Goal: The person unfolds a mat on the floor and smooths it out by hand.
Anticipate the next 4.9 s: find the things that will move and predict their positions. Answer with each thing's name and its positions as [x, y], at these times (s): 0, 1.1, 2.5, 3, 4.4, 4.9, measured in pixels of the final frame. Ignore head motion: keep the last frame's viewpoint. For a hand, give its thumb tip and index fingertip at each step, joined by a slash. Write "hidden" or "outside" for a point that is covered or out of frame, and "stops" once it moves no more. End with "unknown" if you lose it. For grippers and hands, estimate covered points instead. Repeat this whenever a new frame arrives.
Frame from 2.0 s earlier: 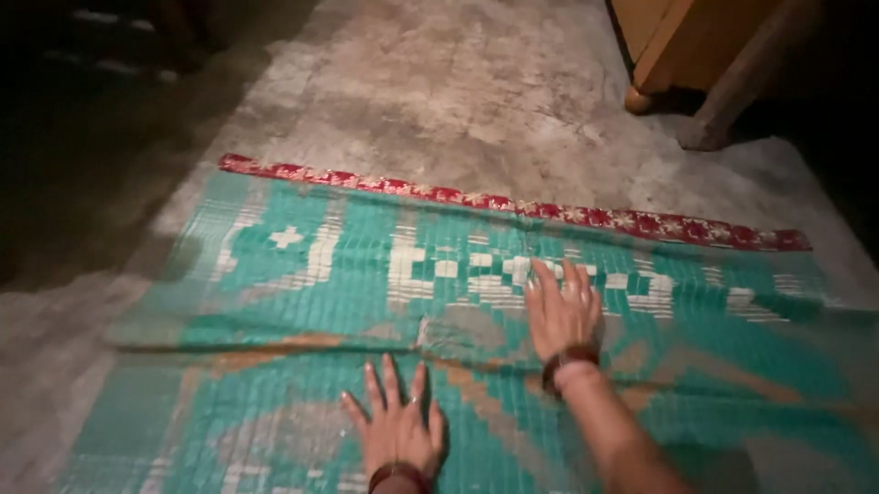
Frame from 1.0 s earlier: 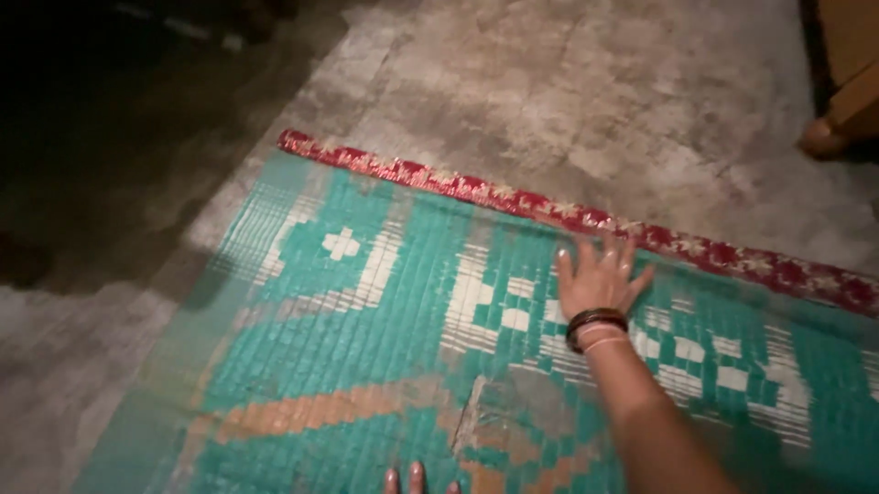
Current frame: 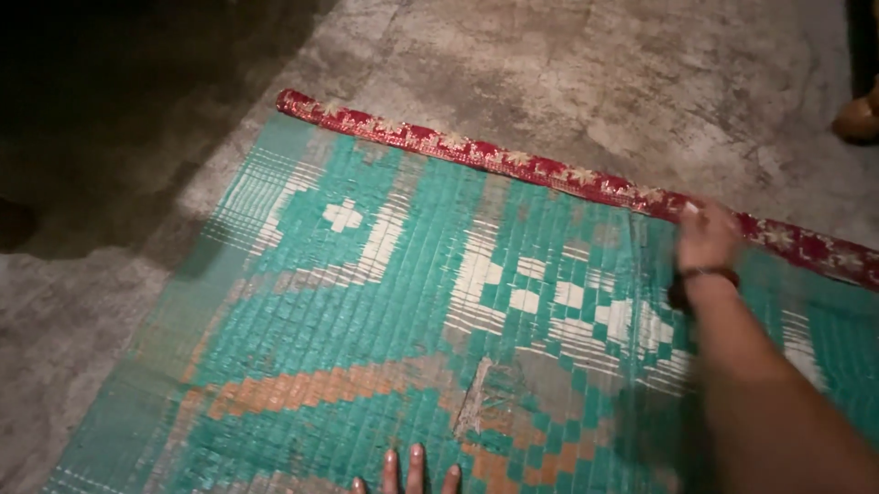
green patterned woven mat with red trim: [467, 350] [502, 374] outside outside outside outside
right hand: [686, 213]/[696, 205] [593, 439]/[614, 408] outside outside outside outside

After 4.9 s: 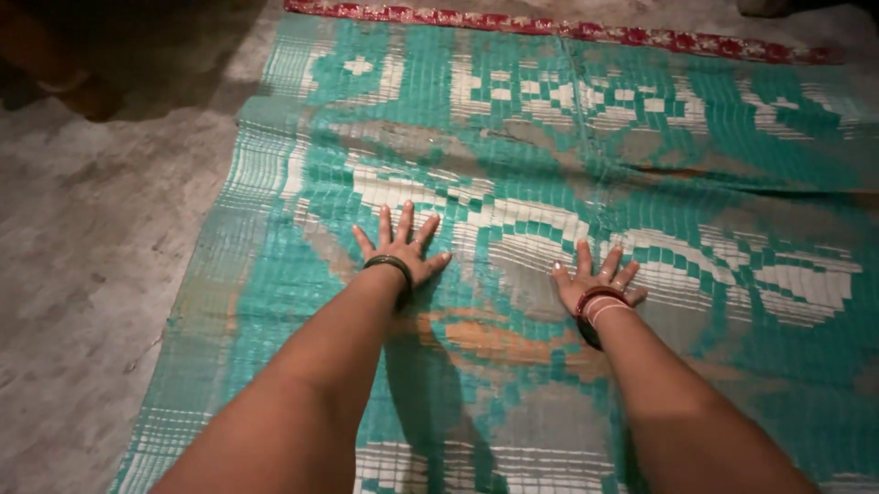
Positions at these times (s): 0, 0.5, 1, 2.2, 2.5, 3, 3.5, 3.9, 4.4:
green patterned woven mat with red trim: [549, 316] [554, 310] [543, 319] [606, 336] [591, 319] [590, 286] [576, 274] [574, 316] [600, 341]
left hand: [451, 255]/[435, 215] [490, 374]/[482, 321] [475, 382]/[473, 328] [486, 391]/[479, 338] [487, 389]/[476, 336] [487, 388]/[473, 335] [482, 392]/[467, 340] [483, 391]/[466, 343] [478, 400]/[467, 345]
right hand: [556, 266]/[585, 241] [558, 262]/[586, 235] [565, 259]/[590, 232] [708, 432]/[752, 413] [671, 349]/[699, 333] [460, 224]/[468, 193] [535, 300]/[549, 263] [621, 306]/[636, 278] [711, 357]/[748, 335]

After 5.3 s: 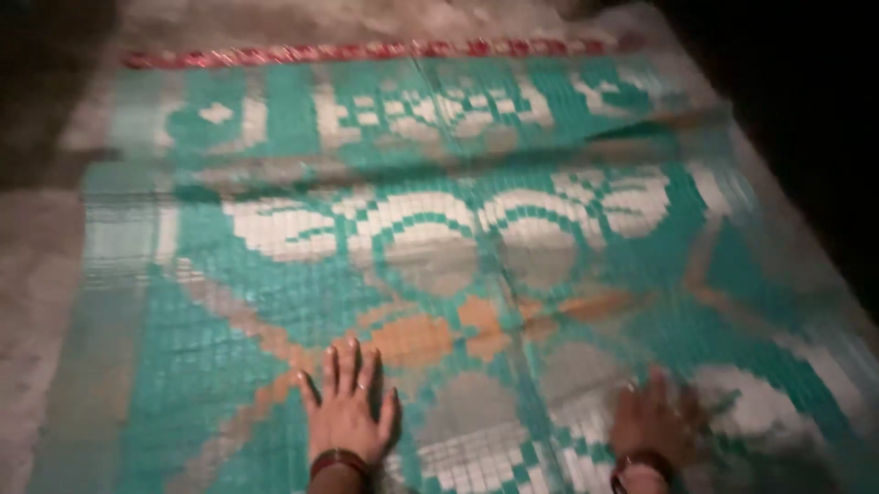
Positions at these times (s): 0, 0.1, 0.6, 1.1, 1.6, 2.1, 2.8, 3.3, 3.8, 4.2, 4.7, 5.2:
green patterned woven mat with red trim: [488, 316] [486, 313] [476, 243] [455, 186] [380, 141] [376, 138] [389, 126] [437, 119] [477, 218] [443, 248] [462, 352] [445, 380]
left hand: [392, 390]/[374, 342] [389, 390]/[370, 342] [396, 369]/[375, 331] [348, 250]/[335, 222] [298, 139]/[276, 101] [284, 143]/[275, 96] [284, 144]/[285, 111] [296, 154]/[285, 113] [280, 175]/[280, 119] [262, 160]/[257, 105] [242, 468]/[297, 475] [175, 479]/outside
right hand: [629, 387]/[659, 371] [623, 383]/[649, 370] [409, 197]/[422, 177] [399, 174]/[414, 149] [399, 177]/[411, 157] [401, 185]/[414, 168] [409, 197]/[399, 174] [394, 173]/[413, 154] [381, 166]/[400, 153] [293, 408]/[336, 396] outside outside

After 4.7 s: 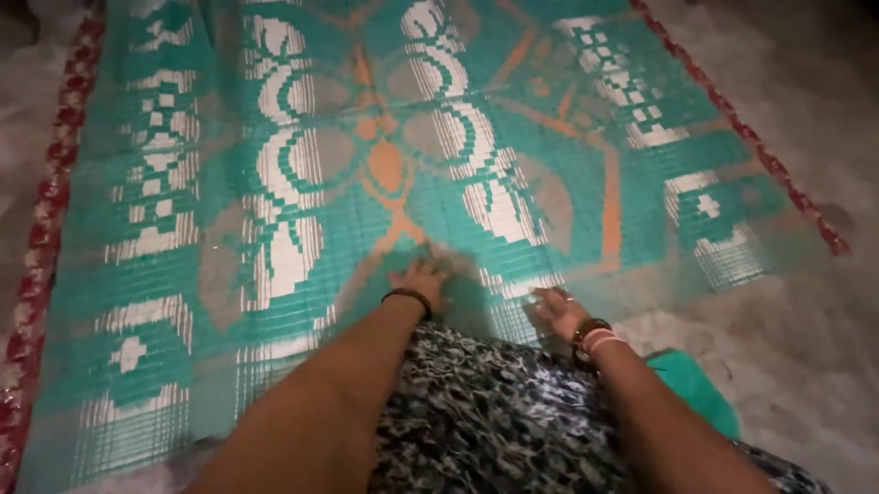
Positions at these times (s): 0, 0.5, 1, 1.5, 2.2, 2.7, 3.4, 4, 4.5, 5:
green patterned woven mat with red trim: [378, 144] [397, 146] [395, 159] [401, 167] [418, 161] [426, 165] [435, 143] [433, 135] [439, 115] [453, 99]
left hand: [448, 307]/[452, 270] [455, 332]/[464, 282] [388, 303]/[402, 267] [560, 297]/[551, 265] [483, 315]/[478, 279] [559, 333]/[557, 269] [555, 309]/[541, 274] [583, 281]/[583, 253] [601, 259]/[589, 236] [632, 271]/[633, 231]
right hand: [539, 305]/[537, 291] [557, 288]/[559, 263] [523, 297]/[519, 271] [554, 305]/[556, 276] [608, 300]/[609, 279] [680, 304]/[693, 274] [720, 274]/[743, 264] [733, 273]/[729, 286] [709, 206]/[709, 198] [731, 174]/[735, 168]

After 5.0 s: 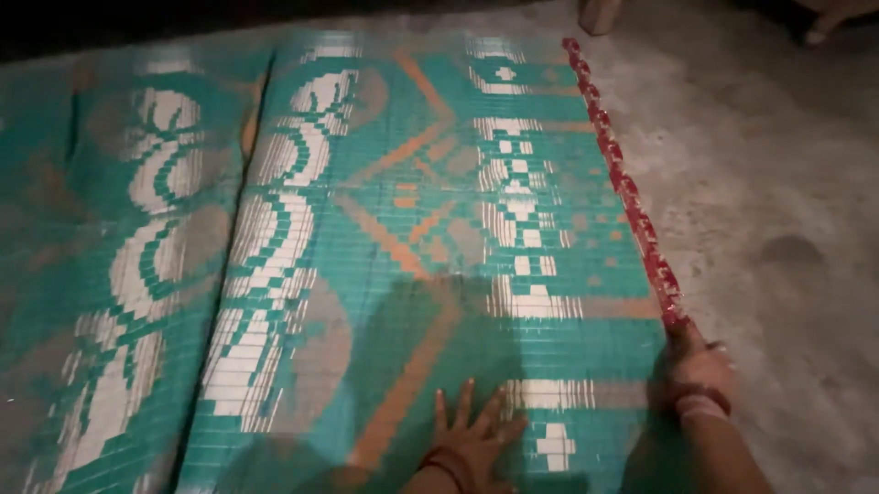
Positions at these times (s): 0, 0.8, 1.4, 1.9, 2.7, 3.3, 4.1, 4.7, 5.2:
green patterned woven mat with red trim: [282, 226] [251, 226] [230, 262] [218, 263] [217, 241] [230, 229] [227, 227] [205, 231] [189, 241]
left hand: outside/[524, 420] [507, 478]/[521, 429] [456, 413]/[446, 360] [444, 399]/[431, 350] [404, 387]/[400, 343] [363, 390]/[348, 338] [393, 400]/[398, 350] [301, 387]/[297, 341] [87, 394]/[61, 361]
right hand: [667, 337]/[675, 325] [562, 296]/[577, 270] [498, 340]/[516, 309] [497, 345]/[516, 317] [487, 362]/[508, 332] [502, 357]/[519, 326] [448, 369]/[465, 333] [341, 412]/[357, 372] [323, 402]/[346, 365]

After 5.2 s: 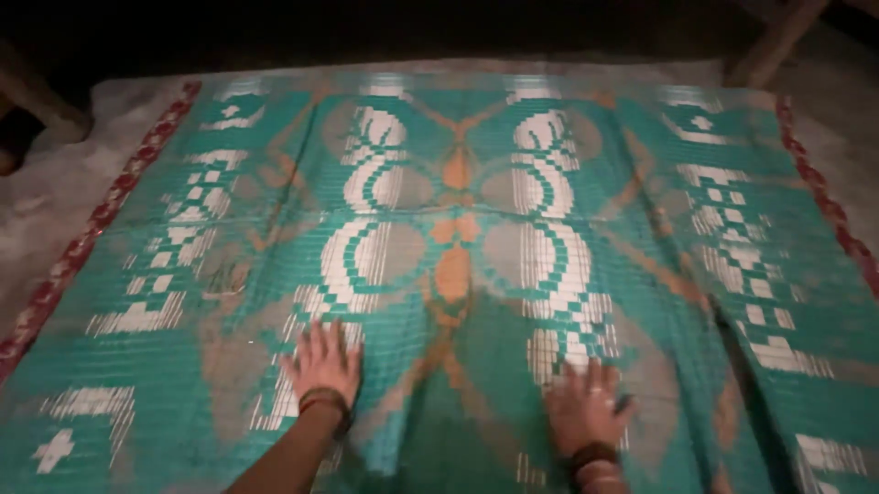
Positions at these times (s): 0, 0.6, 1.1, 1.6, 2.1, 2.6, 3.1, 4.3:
green patterned woven mat with red trim: [453, 233] [447, 245] [422, 247] [428, 244] [424, 243] [452, 240] [453, 232] [506, 282]
left hand: [363, 347]/[344, 317] [338, 371]/[324, 337] [151, 430]/[124, 412] [98, 468]/[73, 439] [180, 428]/[140, 406] [180, 419]/[143, 397] [544, 421]/[532, 371] [654, 442]/[640, 386]
right hand: [550, 395]/[568, 365] [511, 418]/[524, 382] [508, 412]/[499, 390] [513, 404]/[506, 378] [501, 395]/[507, 362] [513, 408]/[514, 373] [587, 407]/[600, 371] [853, 432]/[865, 401]

